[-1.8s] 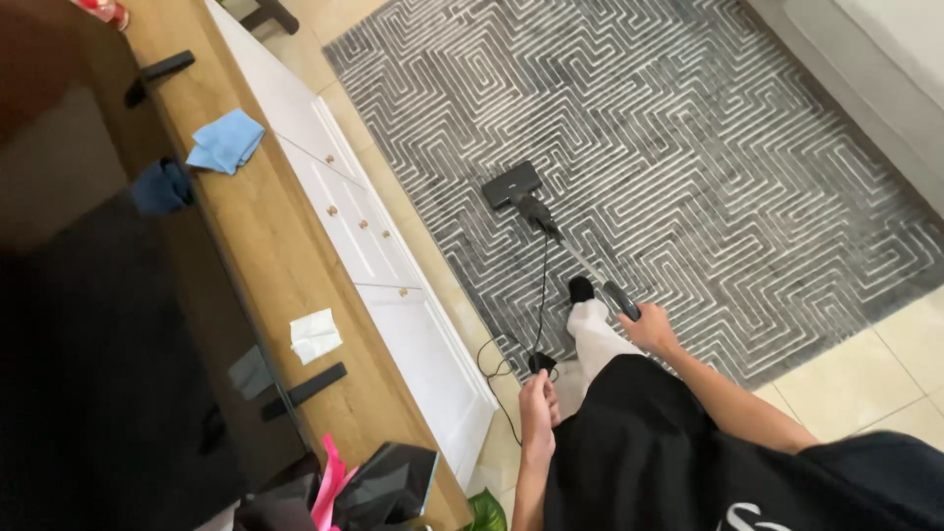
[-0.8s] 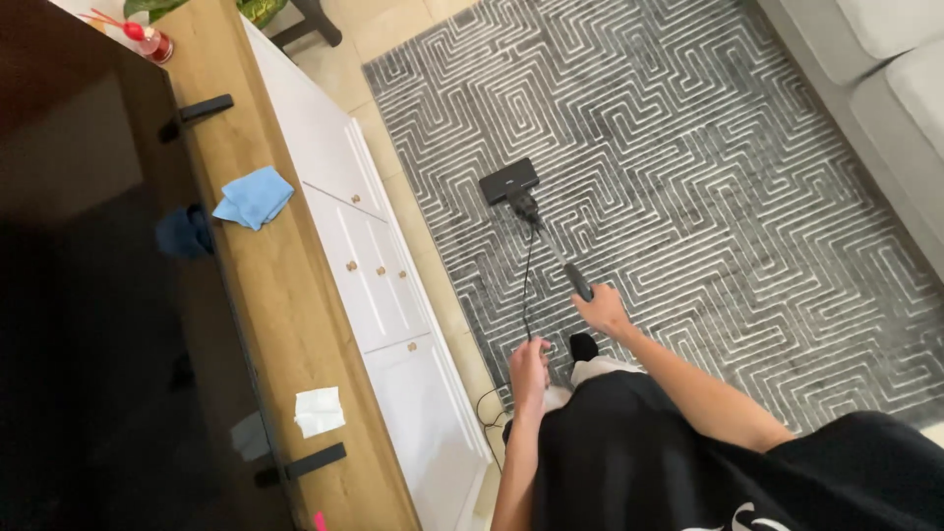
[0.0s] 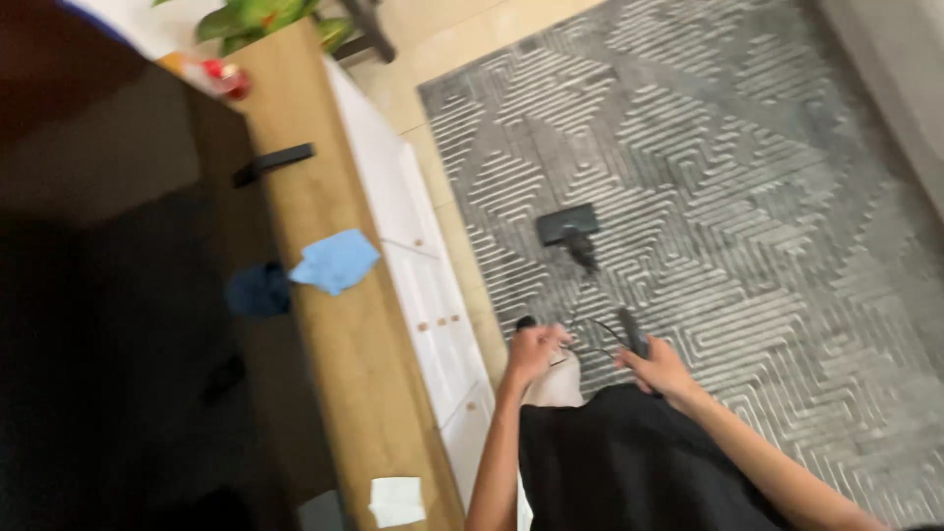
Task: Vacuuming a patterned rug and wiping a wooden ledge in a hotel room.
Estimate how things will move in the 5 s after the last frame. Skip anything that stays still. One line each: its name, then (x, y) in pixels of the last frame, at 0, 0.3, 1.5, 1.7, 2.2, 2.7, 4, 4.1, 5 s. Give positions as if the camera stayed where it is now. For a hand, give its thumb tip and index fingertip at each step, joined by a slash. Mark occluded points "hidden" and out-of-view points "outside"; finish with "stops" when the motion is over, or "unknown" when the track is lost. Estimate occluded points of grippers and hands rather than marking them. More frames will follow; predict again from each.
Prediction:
black stick vacuum cleaner: (584, 258) (580, 241) (554, 189) (541, 199) (530, 241) (545, 251) (628, 318) (636, 323) (686, 436)
blue cleaning cloth: (336, 261) (336, 261) (389, 239) (378, 309) (357, 493) (361, 467) (386, 460) stops
black power cord: (568, 336) (573, 275) (573, 275) (573, 275) (573, 275) (573, 275) (572, 349) (575, 355) (605, 512)
left hand: (560, 330)/(565, 340) (448, 276)/(451, 277) (409, 240)/(382, 232) (407, 307)/(372, 305) (393, 465)/(351, 485) (397, 435)/(347, 451) (633, 399)/(640, 399) (633, 417)/(641, 420) outside
right hand: (619, 351)/(625, 362) (632, 308)/(640, 328) (617, 199)/(633, 211) (598, 190)/(614, 201) (574, 221)/(588, 226) (602, 249)/(613, 253) (659, 405)/(657, 407) (678, 419)/(677, 419) outside

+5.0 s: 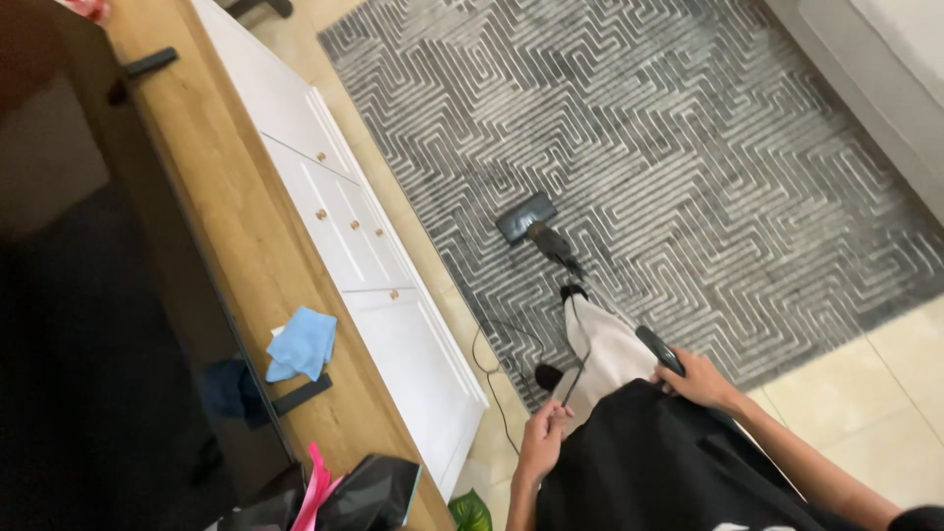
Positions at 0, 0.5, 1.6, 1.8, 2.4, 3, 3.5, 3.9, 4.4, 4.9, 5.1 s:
black stick vacuum cleaner: (565, 261) (533, 226) (518, 199) (542, 230) (594, 361) (580, 323) (559, 251) (553, 264) (614, 373) (642, 458) (636, 448)
black power cord: (566, 395) (544, 401) (518, 357) (553, 329) (579, 391) (577, 392) (595, 381) (601, 379) (626, 443) (655, 510) (642, 496)
left hand: (563, 408)/(569, 417) (548, 431)/(550, 420) (547, 359)/(554, 343) (574, 342)/(593, 350) (601, 462)/(613, 487) (610, 466)/(622, 492) (627, 423)/(641, 448) (633, 429)/(649, 453) outside outside outside
right hand: (657, 368)/(658, 368) (595, 315)/(606, 316) (566, 283)/(574, 296) (601, 322)/(619, 338) (666, 475)/(682, 495) (649, 435)/(660, 435) (617, 326)/(629, 335) (609, 345)/(627, 362) (698, 492)/(720, 512) outside outside

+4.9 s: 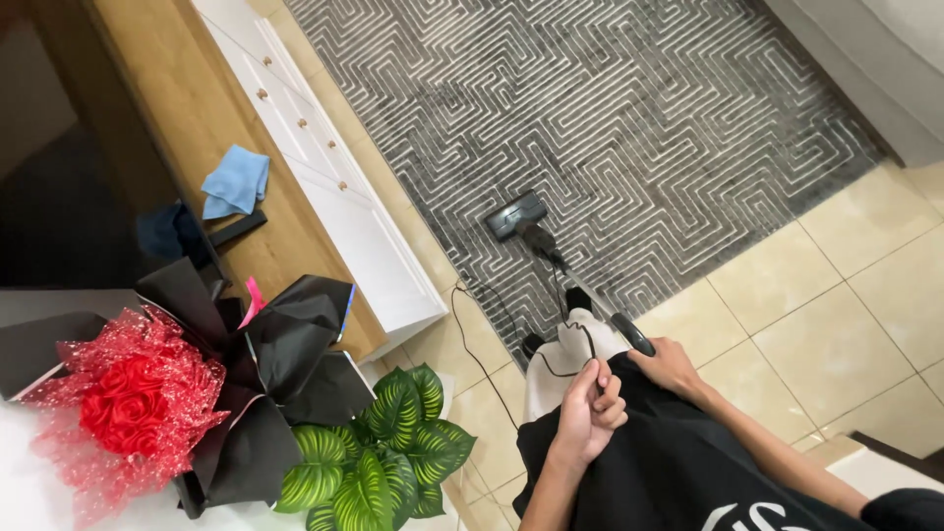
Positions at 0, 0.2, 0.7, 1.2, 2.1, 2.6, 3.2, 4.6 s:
black stick vacuum cleaner: (552, 255) (547, 250) (545, 212) (539, 181) (536, 179) (541, 206) (574, 257) (615, 295)
black power cord: (590, 353) (580, 342) (585, 299) (584, 300) (572, 273) (523, 302) (598, 402) (684, 513)
left hand: (591, 360)/(599, 383) (587, 353)/(593, 374) (594, 302)/(611, 304) (598, 301)/(585, 311) (579, 243)/(559, 219) (522, 305)/(533, 321) (594, 389)/(609, 411) (685, 501)/outside
right hand: (631, 353)/(646, 362) (623, 341)/(638, 349) (603, 280)/(612, 302) (586, 240)/(586, 244) (587, 241)/(592, 247) (598, 272)/(607, 284) (647, 354)/(669, 378) (690, 400)/(704, 409)

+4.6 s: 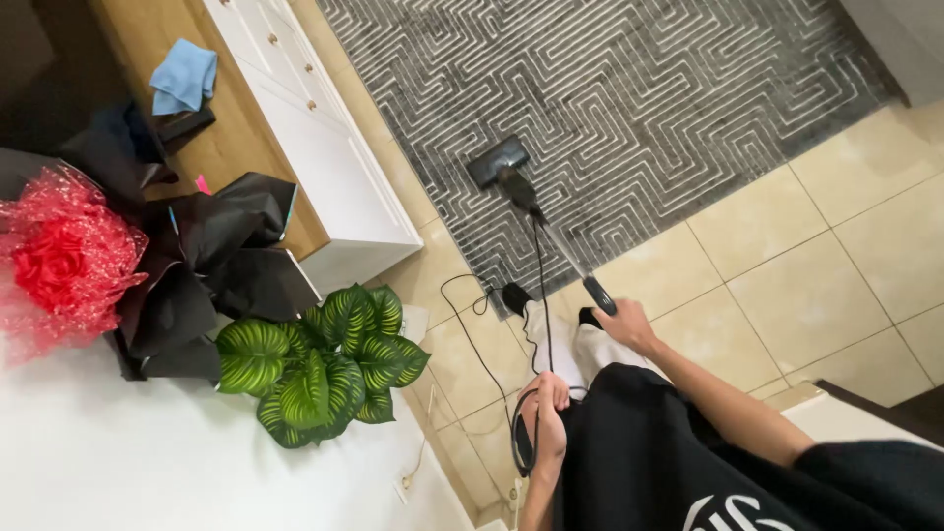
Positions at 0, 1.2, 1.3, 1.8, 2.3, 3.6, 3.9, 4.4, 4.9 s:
black stick vacuum cleaner: (531, 208) (573, 295) (583, 309) (609, 360) (594, 343) (573, 286) (636, 382) (662, 480) (661, 481)
black power cord: (543, 383) (610, 460) (621, 470) outside outside (650, 454) outside outside outside
left hand: (544, 372)/(553, 403) (628, 439)/(629, 472) (639, 456)/(639, 491) (640, 530)/outside (621, 528)/outside (667, 447)/(670, 479) outside outside outside
right hand: (596, 309)/(611, 319) (642, 402)/(662, 420) (657, 421)/(678, 440) (697, 479)/(718, 497) (663, 455)/(680, 474) (639, 374)/(661, 393) (703, 483)/(721, 504) outside outside

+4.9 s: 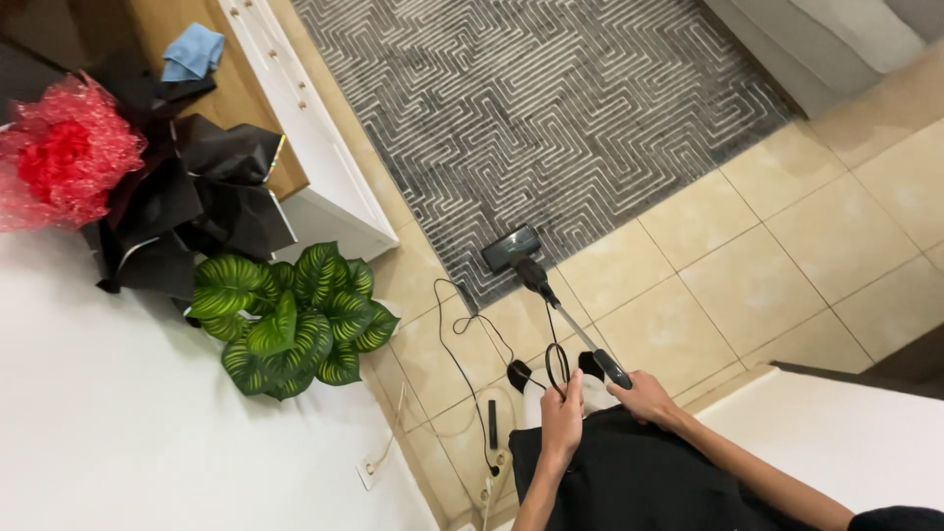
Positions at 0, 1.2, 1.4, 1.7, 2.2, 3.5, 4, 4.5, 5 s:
black stick vacuum cleaner: (543, 289) (516, 262) (524, 258) (524, 234) (505, 158) (502, 97) (533, 162) (548, 193) (532, 155)
black power cord: (558, 369) (497, 328) (494, 324) (491, 313) (488, 284) (491, 173) (518, 215) (519, 231) (522, 220)
left hand: (576, 373)/(571, 409) (512, 328)/(508, 361) (509, 326)/(505, 357) (505, 315)/(500, 346) (504, 266)/(501, 295) (501, 163)/(506, 188) (533, 214)/(530, 240) (534, 230)/(531, 258) (537, 219)/(536, 246)
right hand: (611, 387)/(627, 401) (584, 358)/(599, 369) (593, 355)/(603, 364) (578, 330)/(586, 339) (536, 239)/(549, 249) (566, 170)/(579, 179) (604, 240)/(618, 254) (626, 275)/(639, 285) (598, 235)/(607, 242)

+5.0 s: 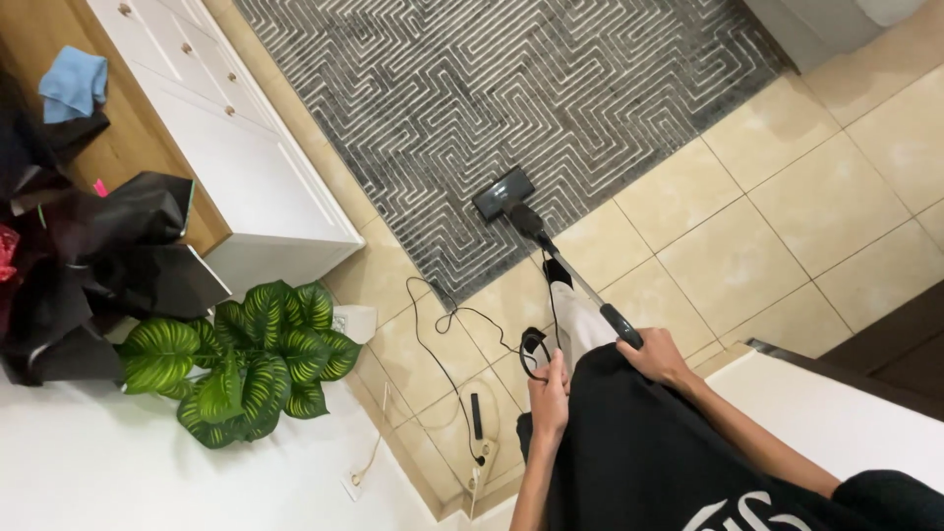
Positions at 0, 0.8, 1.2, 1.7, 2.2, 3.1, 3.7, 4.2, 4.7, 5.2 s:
black stick vacuum cleaner: (540, 239) (476, 131) (438, 93) (417, 72) (450, 117) (500, 146) (414, 65) (378, 18) outside outside
black power cord: (540, 354) (500, 270) (464, 227) (411, 192) (444, 206) (503, 248) (412, 181) (360, 128) (323, 44) (321, 35)
left hand: (557, 355)/(558, 389) (512, 254)/(515, 286) (475, 210)/(479, 240) (420, 174)/(423, 208) (453, 196)/(457, 230) (517, 239)/(522, 271) (421, 167)/(423, 198) (367, 107)/(375, 136) (326, 22)/(337, 54) (326, 16)/(334, 45)
right hand: (622, 343)/(632, 347) (544, 210)/(561, 219) (495, 173)/(515, 185) (471, 148)/(488, 166) (526, 209)/(545, 226) (586, 240)/(597, 248) (481, 144)/(498, 157) (439, 90)/(459, 107) (404, 7)/(423, 23) (403, 27)/(419, 36)

